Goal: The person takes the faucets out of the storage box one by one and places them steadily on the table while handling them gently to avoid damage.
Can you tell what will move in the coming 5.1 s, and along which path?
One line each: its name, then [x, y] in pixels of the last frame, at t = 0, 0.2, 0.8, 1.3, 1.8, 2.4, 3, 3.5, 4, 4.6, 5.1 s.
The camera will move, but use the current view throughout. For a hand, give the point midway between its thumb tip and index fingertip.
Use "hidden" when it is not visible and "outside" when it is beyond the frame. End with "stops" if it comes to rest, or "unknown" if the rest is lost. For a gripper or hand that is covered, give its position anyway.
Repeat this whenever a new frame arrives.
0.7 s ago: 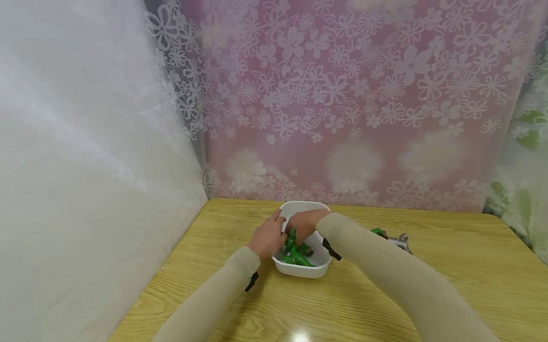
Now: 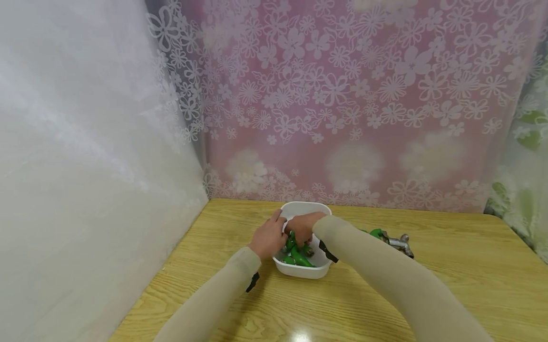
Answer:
green faucet: [294, 241] [293, 241] [294, 239] [300, 235] [308, 234] [327, 231] [356, 232] [377, 233] [398, 232] [418, 232] [426, 235]
right hand: [298, 242] [299, 242] [298, 242] [304, 239] [309, 237] [329, 234] [357, 236] [376, 237] [394, 236] [414, 237] [423, 237]

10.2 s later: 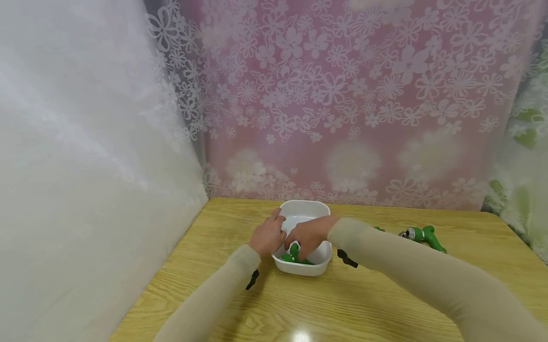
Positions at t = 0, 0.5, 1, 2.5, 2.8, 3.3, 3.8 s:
green faucet: [295, 256] [295, 256] [294, 256] [324, 233] [346, 231] [374, 227] [401, 224]
right hand: [297, 254] [300, 260] [301, 261] [324, 238] [345, 236] [371, 229] [397, 227]

